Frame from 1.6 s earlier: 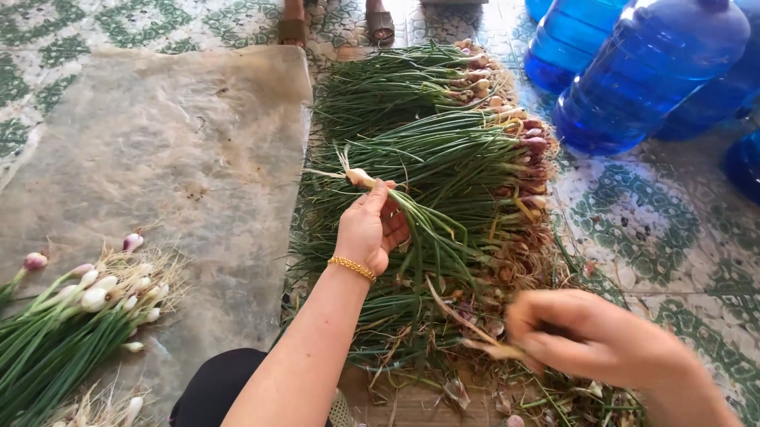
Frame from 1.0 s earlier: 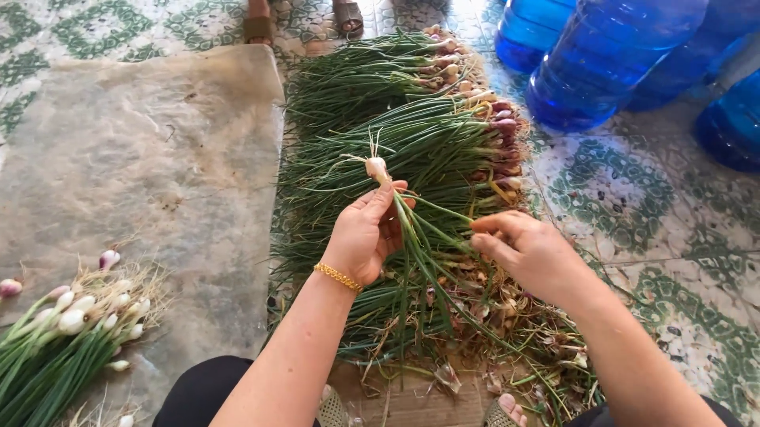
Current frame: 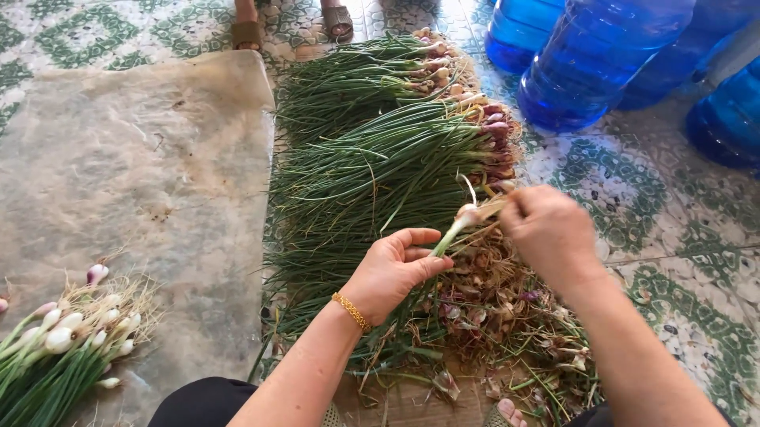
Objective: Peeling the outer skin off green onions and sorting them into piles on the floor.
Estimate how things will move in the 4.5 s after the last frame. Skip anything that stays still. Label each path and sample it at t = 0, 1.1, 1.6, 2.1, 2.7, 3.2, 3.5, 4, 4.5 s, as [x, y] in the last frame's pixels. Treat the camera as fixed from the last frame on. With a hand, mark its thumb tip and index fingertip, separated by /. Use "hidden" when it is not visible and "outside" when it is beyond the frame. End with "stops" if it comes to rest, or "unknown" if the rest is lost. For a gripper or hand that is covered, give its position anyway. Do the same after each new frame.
green onion with a large white bulb: [439, 249] [398, 268] [399, 230] [349, 209] [316, 198] [243, 186] [246, 187] [244, 187] [239, 191]
left hand: [443, 266]/[438, 236] [432, 252]/[440, 249] [408, 228]/[407, 212] [322, 160]/[323, 154] [255, 152]/[257, 151] [167, 143]/[167, 144] [172, 144]/[174, 143] [167, 141]/[168, 137] [146, 139]/[149, 127]
right hand: [509, 200]/[510, 209] [493, 194]/[477, 206] [535, 228]/[532, 218] [415, 247]/[382, 257] [428, 260]/[421, 263] [434, 276]/[429, 277] [429, 273]/[427, 272] [437, 268]/[436, 265] [467, 269]/[461, 270]

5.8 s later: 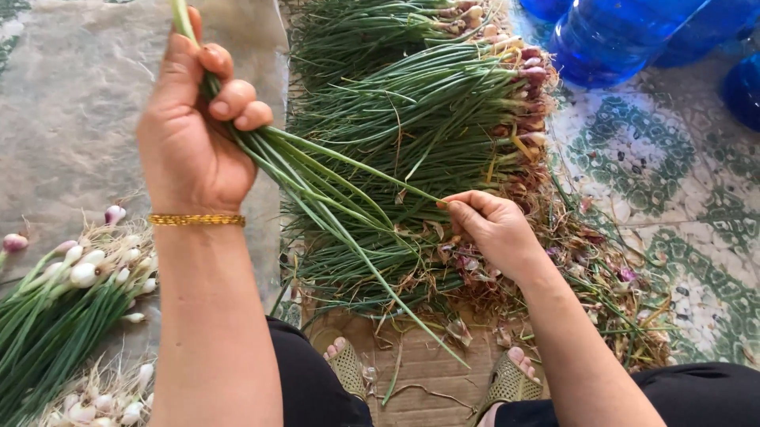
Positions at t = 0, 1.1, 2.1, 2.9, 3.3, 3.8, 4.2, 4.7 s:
thin green onion with a small bulb: hidden hidden [447, 235] [488, 187] [472, 181] [464, 178] [489, 205] [482, 206]
right hand: [451, 210]/[442, 210] [452, 240]/[458, 236] [572, 232]/[566, 227] [596, 144]/[579, 147] [488, 209]/[491, 212] [559, 218]/[553, 205] [508, 193]/[500, 192] [579, 150]/[573, 144]

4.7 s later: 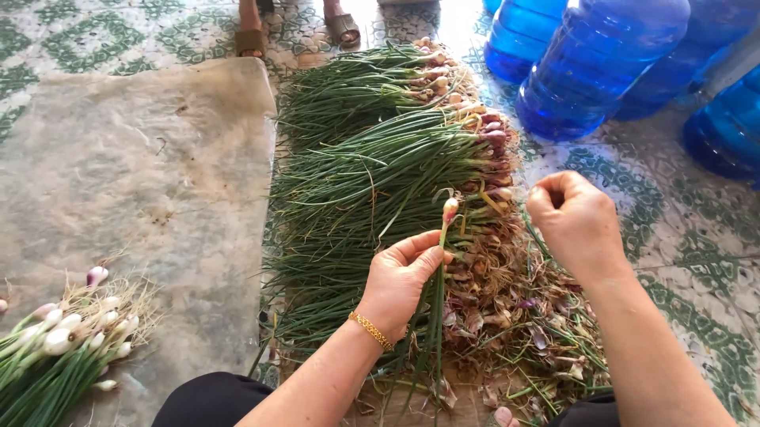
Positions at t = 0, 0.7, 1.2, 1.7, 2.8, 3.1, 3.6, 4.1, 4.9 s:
thin green onion with a small bulb: [442, 256] [443, 255] [437, 254] [436, 261] [439, 269] [439, 267] [433, 265] [435, 269] [435, 272]
left hand: [441, 250]/[440, 234] [441, 257]/[441, 237] [434, 259]/[435, 231] [433, 261]/[430, 232] [436, 282]/[441, 224] [434, 281]/[446, 229] [437, 267]/[431, 231] [438, 275]/[430, 232] [440, 282]/[429, 240]
right hand: [528, 202]/[523, 195] [494, 192]/[490, 200] [442, 240]/[441, 243] [494, 209]/[489, 202] [451, 237]/[449, 239] [438, 241]/[440, 245] [473, 229]/[462, 226] [449, 236]/[443, 245] [464, 230]/[458, 239]

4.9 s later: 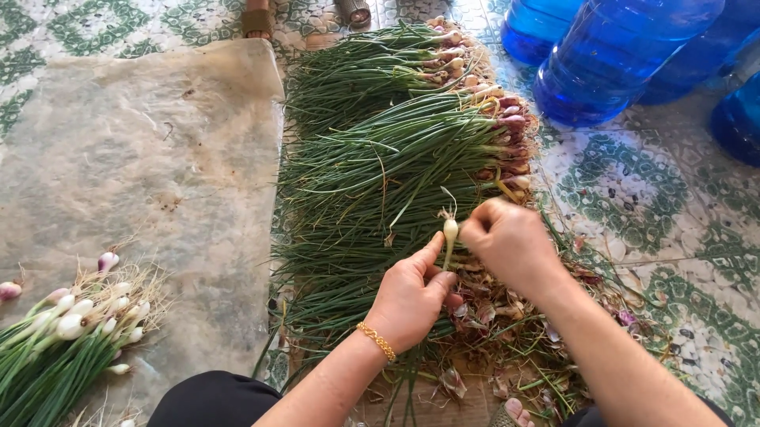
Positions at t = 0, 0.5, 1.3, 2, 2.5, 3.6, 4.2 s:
thin green onion with a small bulb: [444, 268] [436, 260] [151, 158] hidden hidden hidden hidden
double-bulb green onion: hidden hidden hidden hidden [490, 256] [409, 233] [415, 236]
left hand: [450, 278]/[439, 234] [448, 260]/[437, 223] [161, 176]/[172, 141] [213, 233]/[218, 204] [480, 261]/[487, 247] [396, 219]/[400, 217] [402, 214]/[416, 218]
right hand: [475, 225]/[469, 234] [443, 253]/[438, 257] [581, 278]/[585, 240] [466, 258]/[468, 253] [523, 243]/[509, 233] [501, 279]/[489, 277] [529, 235]/[516, 223]

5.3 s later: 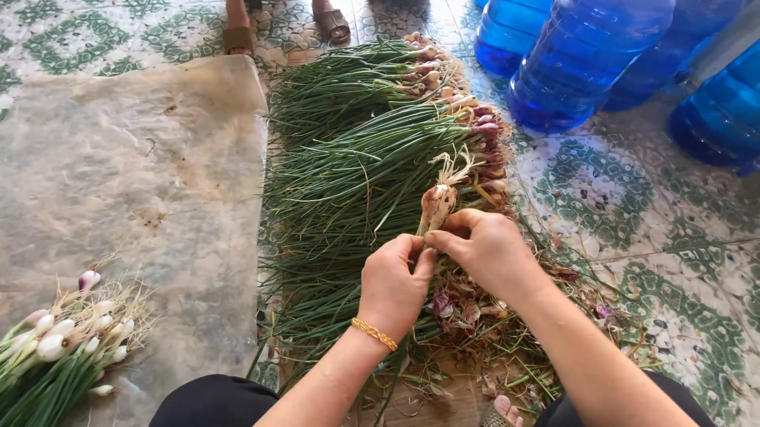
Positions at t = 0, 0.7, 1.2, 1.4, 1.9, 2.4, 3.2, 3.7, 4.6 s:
double-bulb green onion: [422, 251] [430, 266] [434, 262] [431, 268] [400, 254] [388, 249] [417, 260] [421, 261] [390, 262]
left hand: [430, 253]/[431, 253] [436, 260]/[430, 236] [431, 257]/[434, 228] [430, 261]/[433, 232] [423, 259]/[428, 239] [422, 249]/[432, 238] [406, 239]/[415, 231] [419, 244]/[422, 235] [396, 235]/[409, 229]
right hand: [435, 238]/[446, 232] [460, 245]/[454, 242] [458, 223]/[448, 234] [522, 183]/[512, 184] [451, 239]/[438, 224] [448, 219]/[449, 228] [453, 229]/[461, 215] [448, 237]/[445, 240] [597, 237]/[630, 247]

